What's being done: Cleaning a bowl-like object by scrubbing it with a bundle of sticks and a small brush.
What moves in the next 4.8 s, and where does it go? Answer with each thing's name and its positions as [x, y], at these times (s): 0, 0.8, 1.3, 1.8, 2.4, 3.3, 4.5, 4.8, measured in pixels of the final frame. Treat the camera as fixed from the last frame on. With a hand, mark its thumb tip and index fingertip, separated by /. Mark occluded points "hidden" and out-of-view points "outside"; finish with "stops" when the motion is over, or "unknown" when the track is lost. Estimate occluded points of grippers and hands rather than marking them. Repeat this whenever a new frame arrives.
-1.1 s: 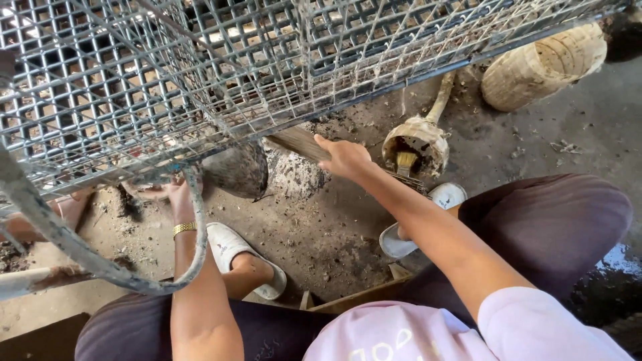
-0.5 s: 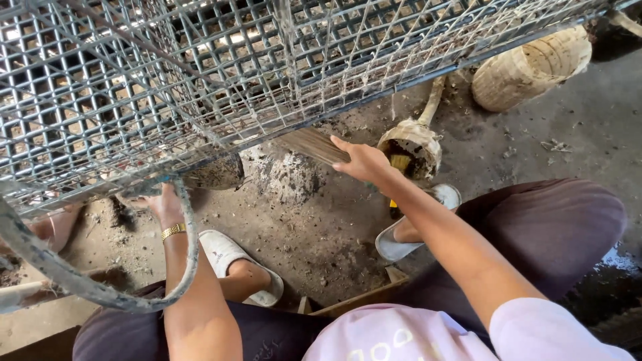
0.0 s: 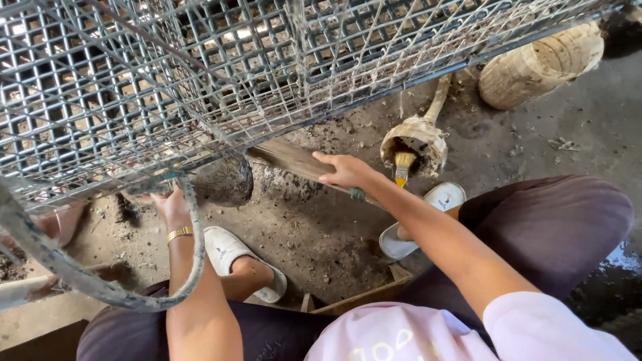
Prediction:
stick broom bundle: [331, 176] [350, 170] [353, 174] [337, 185] [360, 176] [359, 177] [343, 188] [357, 177]
dirty round spray bottle: [219, 178] [220, 172] [220, 178] [219, 189] [227, 176] [224, 188] [233, 186] [231, 189]
left hand: [179, 179]/[147, 192] [179, 178]/[163, 181] [190, 172]/[173, 180] [200, 154]/[179, 167] [203, 160]/[185, 172] [200, 167]/[185, 175] [212, 162]/[192, 170] [213, 160]/[191, 170]
right hand: [316, 182]/[311, 153] [332, 177]/[327, 143] [334, 182]/[326, 147] [334, 196]/[319, 170] [349, 181]/[339, 151] [340, 182]/[330, 148] [334, 196]/[323, 163] [339, 181]/[331, 146]

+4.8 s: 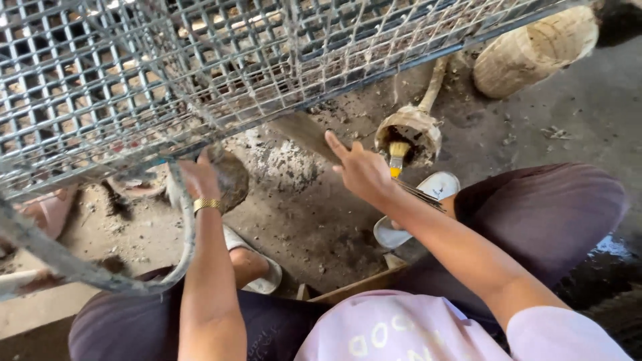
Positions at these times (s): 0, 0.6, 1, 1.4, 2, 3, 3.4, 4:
stick broom bundle: [353, 164] [352, 168] [359, 170] [378, 167] [353, 180] [361, 174] [398, 147] [481, 116]
dirty round spray bottle: [225, 179] [236, 173] [278, 181] stops
left hand: [206, 150]/[183, 160] [228, 154]/[194, 156] [263, 170]/[231, 163] [269, 179]/[239, 172] [281, 187]/[246, 176] [229, 197]/[249, 188] [229, 196]/[249, 189] [234, 191]/[249, 185]
right hand: [335, 169]/[326, 133] [340, 179]/[334, 144] [341, 174]/[339, 138] [355, 154]/[369, 121] [344, 180]/[360, 159] [352, 173]/[366, 148] [372, 129]/[389, 97] [470, 110]/[490, 86]

